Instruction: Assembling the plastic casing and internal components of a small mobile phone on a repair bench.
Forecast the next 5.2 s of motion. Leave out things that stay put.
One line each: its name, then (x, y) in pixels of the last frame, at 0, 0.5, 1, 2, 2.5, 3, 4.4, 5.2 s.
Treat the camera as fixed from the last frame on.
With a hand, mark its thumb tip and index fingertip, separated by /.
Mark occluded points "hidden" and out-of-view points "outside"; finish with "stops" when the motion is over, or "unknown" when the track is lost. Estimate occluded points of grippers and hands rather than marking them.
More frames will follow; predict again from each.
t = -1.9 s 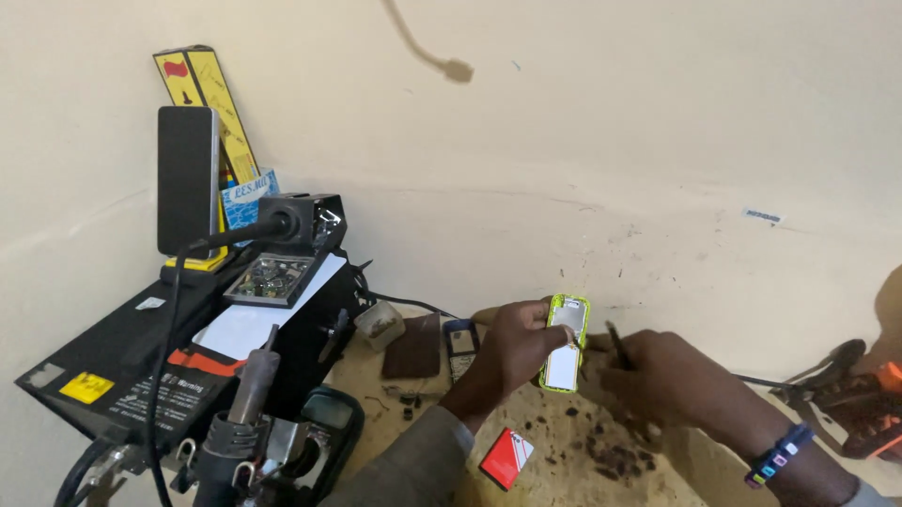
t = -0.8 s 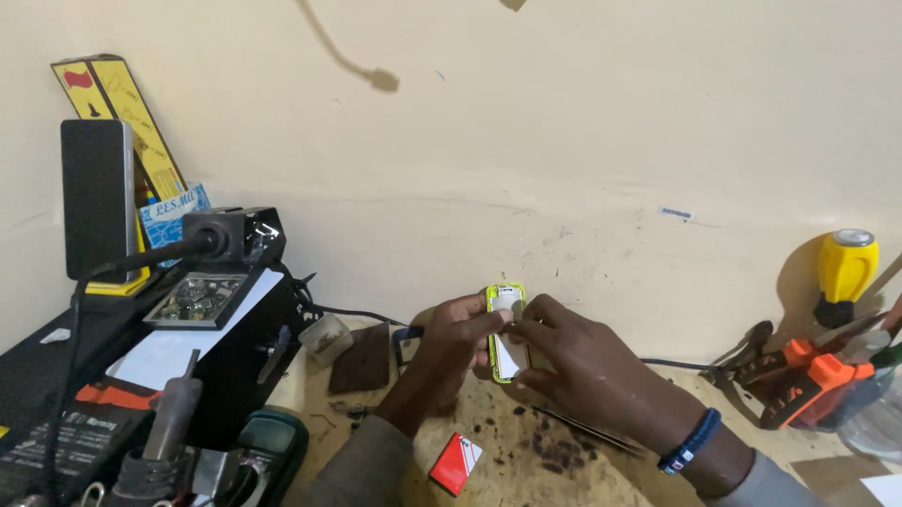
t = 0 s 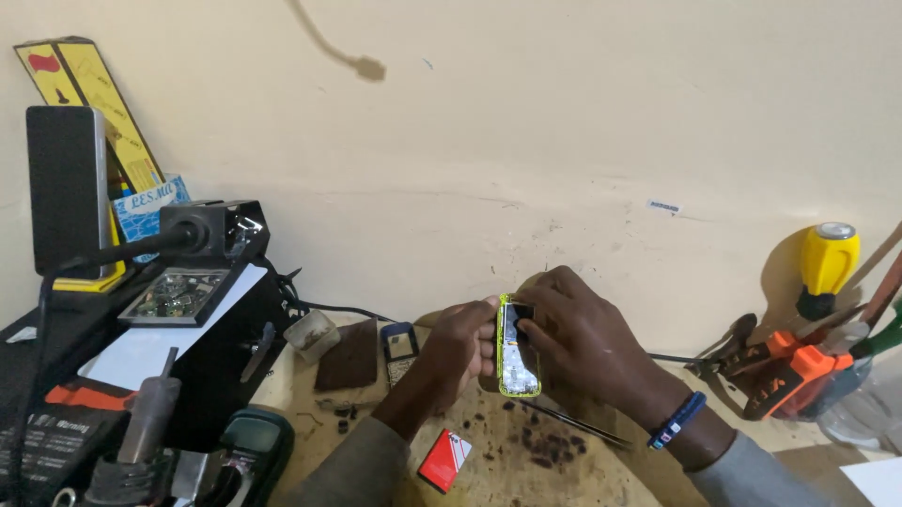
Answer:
lime-green phone body with screen and circuit board: (517, 346) (505, 342) (498, 335) (503, 377) (531, 330) (506, 372) (481, 349) (479, 353)
dark blue phone front casing with keypad: (402, 355) (402, 355) (402, 355) (402, 355) (410, 346) (426, 296) (508, 342) (495, 345)
left hand: (516, 295)/(527, 312) (521, 297)/(522, 305) (498, 308)/(517, 305) (495, 326)/(505, 332) (475, 310)/(483, 314) (468, 291)/(476, 300) (460, 270)/(484, 299) (452, 279)/(504, 298)
right hand: (521, 325)/(518, 297) (513, 329)/(507, 304) (505, 348)/(501, 354) (494, 354)/(491, 355) (402, 331)/(414, 327) (433, 281)/(440, 290) (504, 346)/(510, 341) (495, 348)/(514, 354)

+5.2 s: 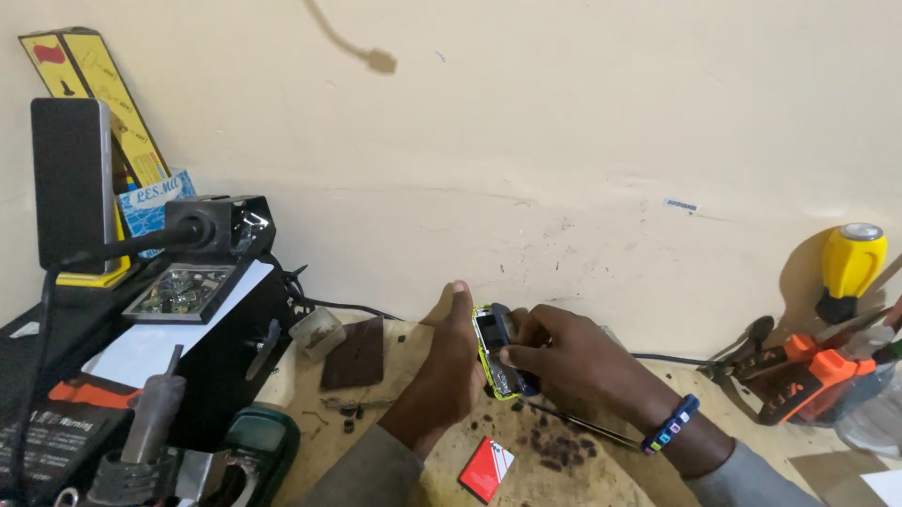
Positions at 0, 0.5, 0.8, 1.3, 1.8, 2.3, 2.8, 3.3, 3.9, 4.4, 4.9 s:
lime-green phone body with screen and circuit board: (490, 356) (486, 347) (484, 344) (495, 358) (489, 331) (486, 330) (482, 315) (491, 308) (491, 306) (492, 314) (496, 313)
dark blue phone front casing with keypad: (507, 348) (502, 341) (499, 338) (501, 351) (490, 330) (487, 331) (480, 317) (487, 311) (487, 314) (489, 321) (494, 319)
left hand: (463, 280)/(515, 300) (461, 282)/(508, 308) (461, 280)/(511, 303) (502, 311)/(512, 319) (489, 294)/(506, 304) (488, 290)/(494, 287) (476, 279)/(480, 276) (486, 285)/(477, 264) (487, 311)/(486, 284) (491, 319)/(494, 303) (498, 319)/(500, 299)
right hand: (507, 352)/(526, 358) (493, 368)/(512, 352) (489, 365)/(511, 350) (512, 359)/(511, 347) (509, 360)/(513, 348) (510, 358)/(512, 348) (504, 358)/(500, 363) (516, 346)/(516, 347) (513, 331)/(515, 321) (505, 337)/(512, 314) (522, 331)/(518, 318)

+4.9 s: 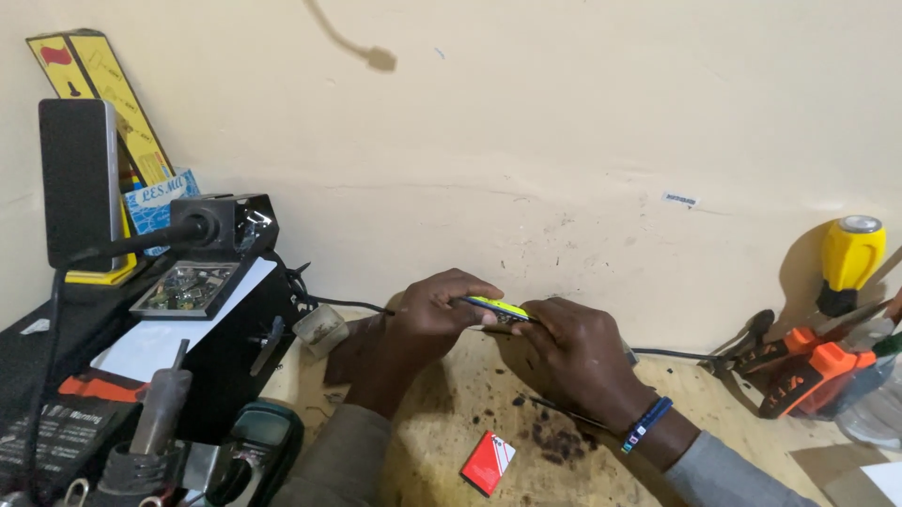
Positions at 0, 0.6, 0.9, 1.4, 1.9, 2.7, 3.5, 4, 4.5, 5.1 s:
lime-green phone body with screen and circuit board: (498, 306) (498, 301) (494, 299) (510, 309) (515, 306) (515, 303) (517, 302) (510, 301) (508, 297) (514, 309)
dark blue phone front casing with keypad: (495, 311) (498, 308) (495, 306) (511, 316) (514, 313) (512, 309) (514, 311) (502, 305) (503, 307) (510, 319)
left hand: (500, 312)/(501, 292) (501, 310)/(499, 292) (505, 310)/(503, 290) (524, 320)/(526, 302) (509, 307)/(512, 296) (511, 293)/(513, 289) (512, 294)/(530, 290) (484, 278)/(501, 287) (489, 279)/(507, 290) (509, 294)/(514, 299)
right hand: (523, 324)/(520, 311) (512, 318)/(516, 296) (519, 319)/(520, 306) (519, 327)/(521, 315) (508, 322)/(513, 313) (509, 315)/(515, 318) (515, 322)/(534, 343) (510, 321)/(517, 301) (515, 322)/(517, 308) (522, 318)/(521, 308)

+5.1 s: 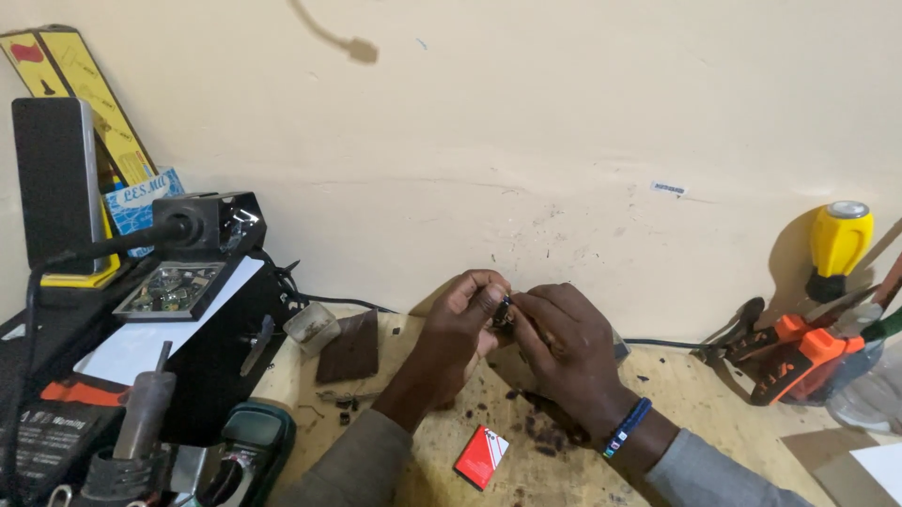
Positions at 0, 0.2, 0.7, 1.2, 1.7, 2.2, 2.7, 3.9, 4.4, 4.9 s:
left hand: (501, 288)/(506, 293) (503, 288)/(510, 298) (483, 273)/(490, 284) (501, 284)/(511, 288) (503, 288)/(501, 280) (506, 291)/(500, 286) (490, 279)/(487, 279) (485, 284)/(493, 281) (506, 304)/(509, 289) (500, 299)/(507, 290)

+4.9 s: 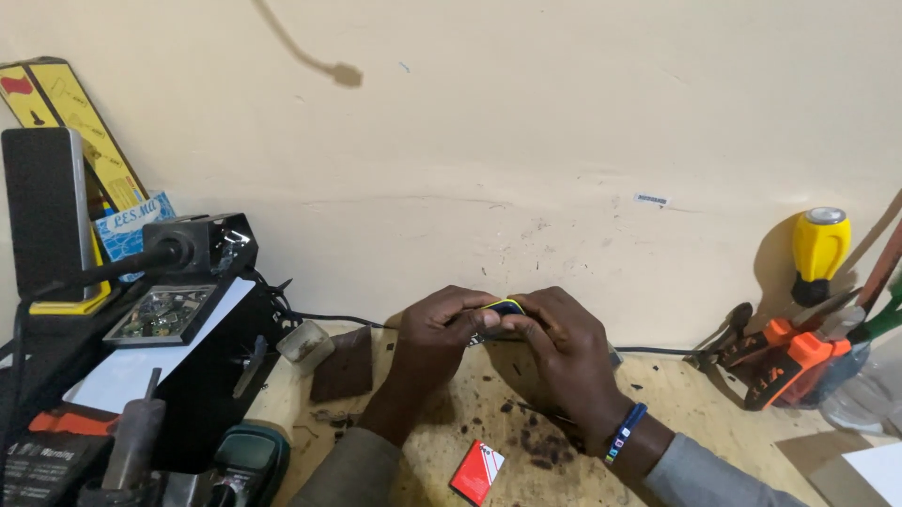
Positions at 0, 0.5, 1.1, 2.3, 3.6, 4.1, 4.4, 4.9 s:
lime-green phone body with screen and circuit board: (499, 304) (504, 309) (494, 314) (479, 305) (469, 319) (474, 325) stops
dark blue phone front casing with keypad: (499, 313) (497, 324) (488, 323) (496, 304) (518, 290) (515, 291) stops
left hand: (490, 314)/(498, 304) (491, 319)/(502, 309) (483, 304)/(494, 296) (469, 294)/(477, 281) (438, 277)/(484, 284) (483, 297)/(497, 292) stops
right hand: (512, 316)/(507, 305) (513, 319)/(507, 312) (504, 322)/(514, 285) (489, 334)/(503, 292) (509, 318)/(523, 285) (507, 320)/(519, 288) stops

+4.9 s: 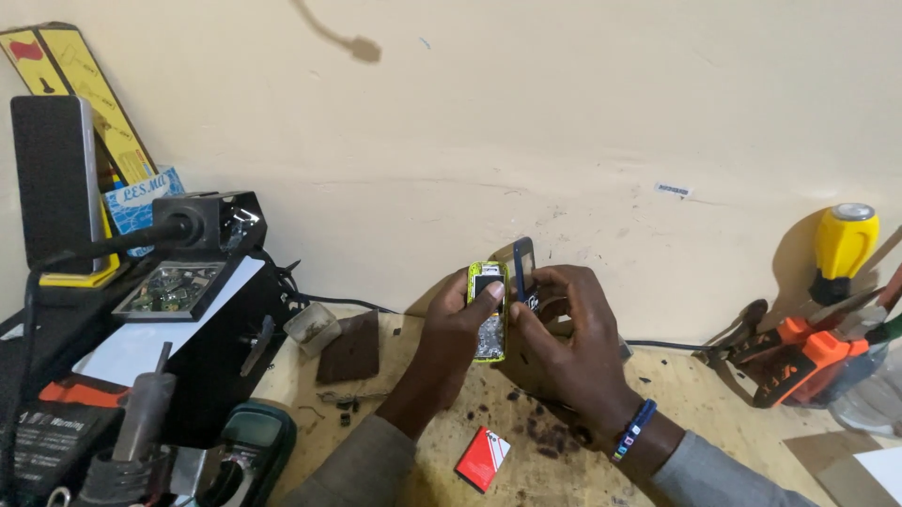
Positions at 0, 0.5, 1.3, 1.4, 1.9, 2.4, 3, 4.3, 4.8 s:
dark blue phone front casing with keypad: (526, 282) (509, 300) (497, 310) (497, 310) (488, 310) (488, 306) (492, 303) (483, 316) (476, 307)
left hand: (498, 285)/(511, 281) (467, 265)/(516, 276) (466, 273)/(508, 270) (466, 276)/(502, 265) (457, 265)/(512, 269) (462, 267)/(510, 266) (456, 262)/(507, 276) (500, 288)/(492, 275) (482, 298)/(477, 267)
right hand: (516, 308)/(529, 278) (495, 324)/(512, 290) (483, 337)/(505, 295) (482, 337)/(506, 294) (497, 326)/(494, 292) (486, 352)/(493, 288) (492, 348)/(500, 297) (492, 344)/(474, 313) (492, 349)/(488, 336)

